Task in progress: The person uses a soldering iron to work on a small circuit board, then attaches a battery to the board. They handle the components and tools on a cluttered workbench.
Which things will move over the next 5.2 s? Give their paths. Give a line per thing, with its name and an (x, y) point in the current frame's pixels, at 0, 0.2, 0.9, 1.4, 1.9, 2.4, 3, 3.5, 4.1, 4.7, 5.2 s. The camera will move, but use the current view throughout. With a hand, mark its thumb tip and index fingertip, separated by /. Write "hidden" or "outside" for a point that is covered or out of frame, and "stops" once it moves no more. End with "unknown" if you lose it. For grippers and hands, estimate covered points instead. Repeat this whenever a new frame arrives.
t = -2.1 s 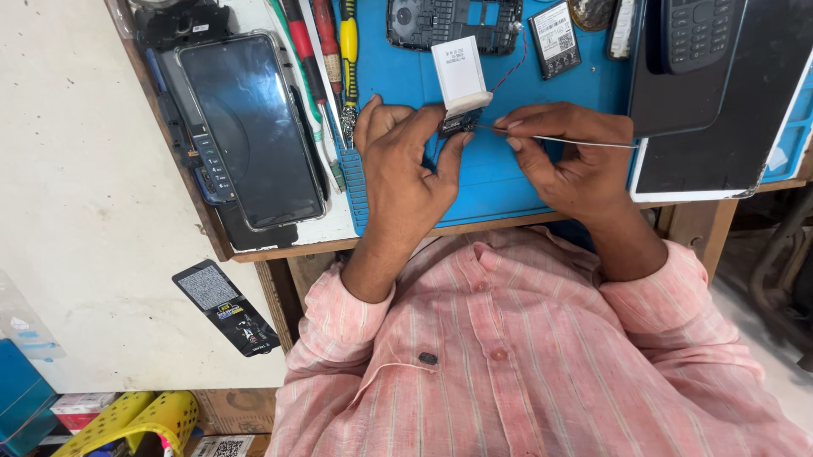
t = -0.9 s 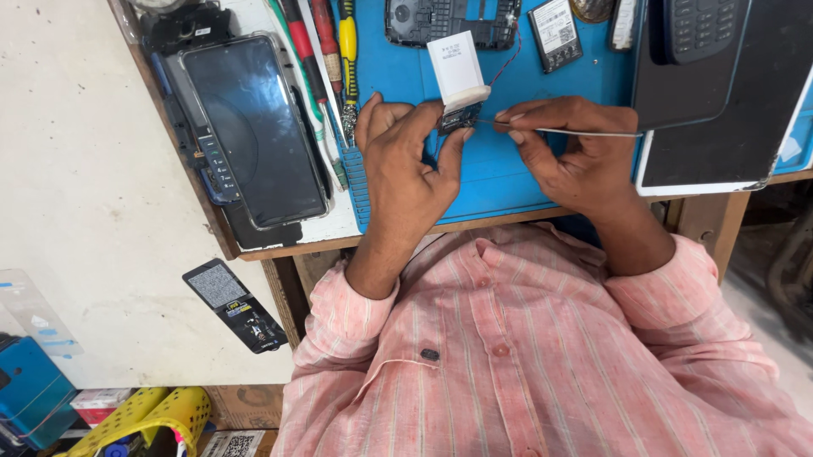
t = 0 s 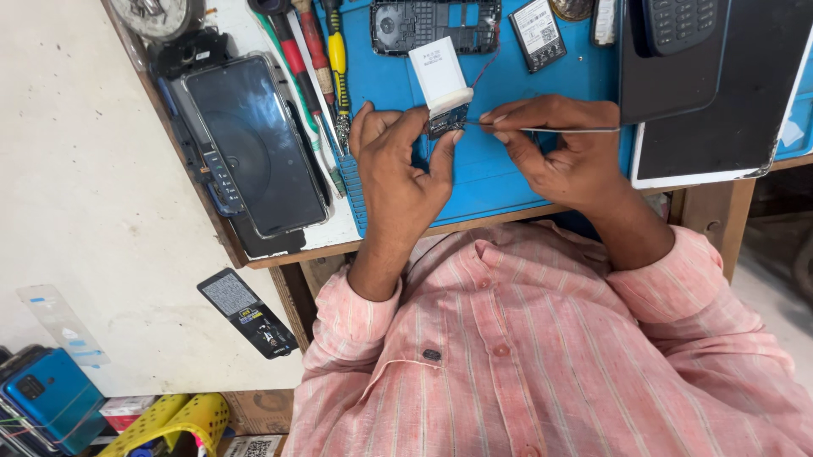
metal tweezers: (544, 128) (537, 131) (544, 127) (534, 134) (538, 133) (538, 137) (540, 137) (578, 115) (599, 125) (568, 77) (568, 77)
left hand: (457, 137)/(436, 114) (456, 135)/(436, 112) (461, 133)/(436, 111) (459, 133)/(432, 110) (459, 134)/(432, 113) (458, 136)/(441, 118) (458, 134)/(438, 118) (460, 134)/(442, 117) (465, 143)/(441, 132) (462, 147)/(435, 128) (464, 146)/(437, 127)
right hand: (497, 124)/(502, 120) (499, 127)/(499, 122) (501, 122)/(504, 118) (495, 128)/(495, 124) (500, 128)/(500, 123) (499, 129)/(502, 129) (503, 123)/(500, 126) (527, 118)/(535, 114) (604, 168)/(614, 81) (537, 154)/(544, 147) (541, 156)/(548, 149)

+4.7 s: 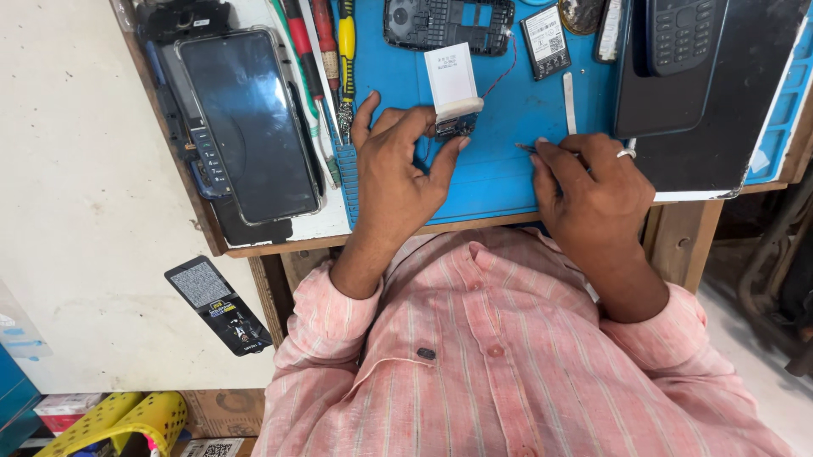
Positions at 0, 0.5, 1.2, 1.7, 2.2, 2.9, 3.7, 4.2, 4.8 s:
right hand: (533, 155)/(541, 148) (535, 159)/(543, 152) (509, 128)/(494, 118) (494, 129)/(497, 123) (488, 132)/(492, 125) (495, 132)/(489, 129) stops

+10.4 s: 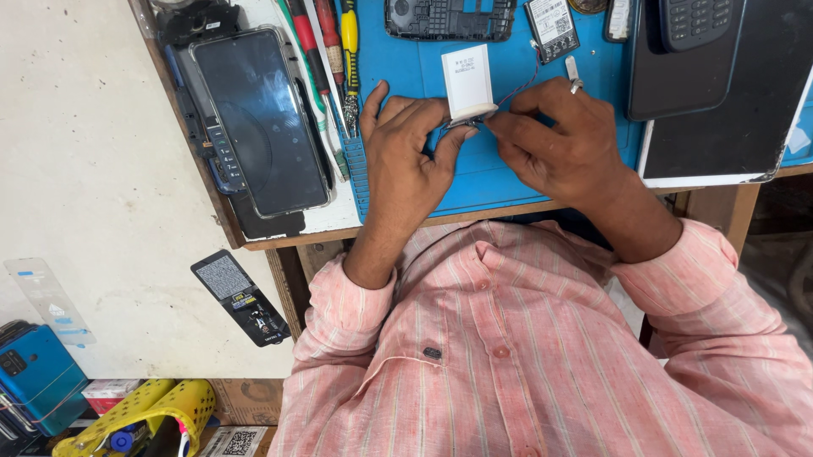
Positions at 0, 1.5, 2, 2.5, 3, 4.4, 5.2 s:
small circuit board with white panel and wires: (469, 89) (472, 88) (473, 88) (474, 84) (474, 86) (465, 114) (431, 67)
small thin metal blade: hidden (480, 125) (479, 129) (484, 126) hidden (481, 192) (481, 192)
left hand: (472, 128)/(461, 114) (470, 128)/(461, 116) (471, 128)/(464, 114) (472, 125)/(458, 113) (472, 126)/(461, 114) (461, 163)/(454, 137) (446, 120)/(437, 101)
right hand: (496, 131)/(494, 125) (499, 133)/(493, 126) (503, 129)/(496, 129) (501, 129)/(498, 124) (500, 136)/(493, 125) (586, 80)/(614, 37) outside

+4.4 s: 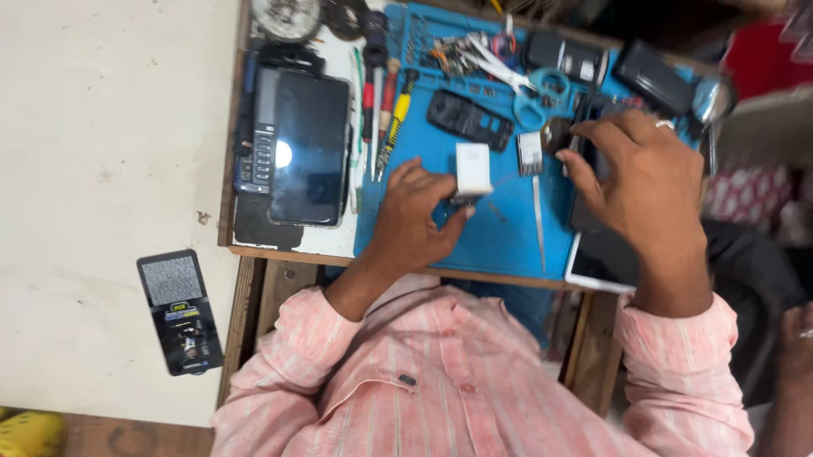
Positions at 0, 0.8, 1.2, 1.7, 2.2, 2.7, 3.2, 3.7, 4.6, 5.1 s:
small circuit board with white panel and wires: (473, 175) (453, 137) (462, 147) (470, 139) (446, 129) (436, 127) (446, 127) (441, 128) (440, 126) (440, 117)
yellow soldering iron: hidden outside outside outside (697, 109) (736, 92) (699, 79) (512, 12) (485, 18) outside
left hand: (467, 212)/(464, 191) (460, 175)/(454, 162) (464, 190)/(466, 167) (483, 176)/(478, 147) (475, 157)/(464, 134) (469, 153)/(456, 132) (476, 157)/(465, 138) (475, 156)/(462, 139) (470, 154)/(458, 137) (468, 150)/(457, 135)
right hand: (562, 159)/(580, 131) outside outside outside (713, 122)/(733, 107) (756, 110)/(739, 94) (730, 96)/(707, 75) (503, 19)/outside (474, 23)/(480, 1) outside

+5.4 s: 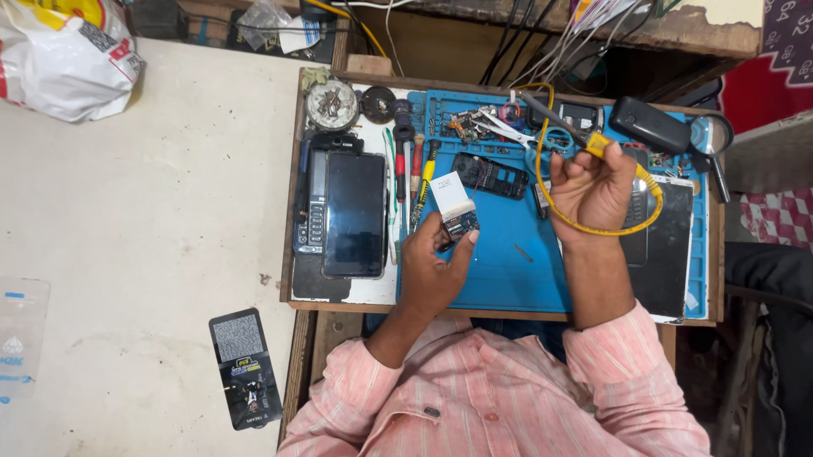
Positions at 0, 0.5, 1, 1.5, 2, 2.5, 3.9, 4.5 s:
small circuit board with white panel and wires: (453, 206) (453, 201) (456, 197) (477, 209) (489, 212) (489, 212) (491, 211) (483, 216)
yellow soldering iron: (597, 145) (645, 203) (612, 247) (583, 276) (577, 274) (575, 273) (578, 280) (577, 284)
right hand: (618, 144)/(598, 146) (673, 211)/(649, 196) (623, 261)/(621, 237) (576, 276)/(583, 256) (567, 272)/(576, 254) (566, 273)/(577, 256) (564, 290)/(580, 266) (560, 288)/(578, 272)

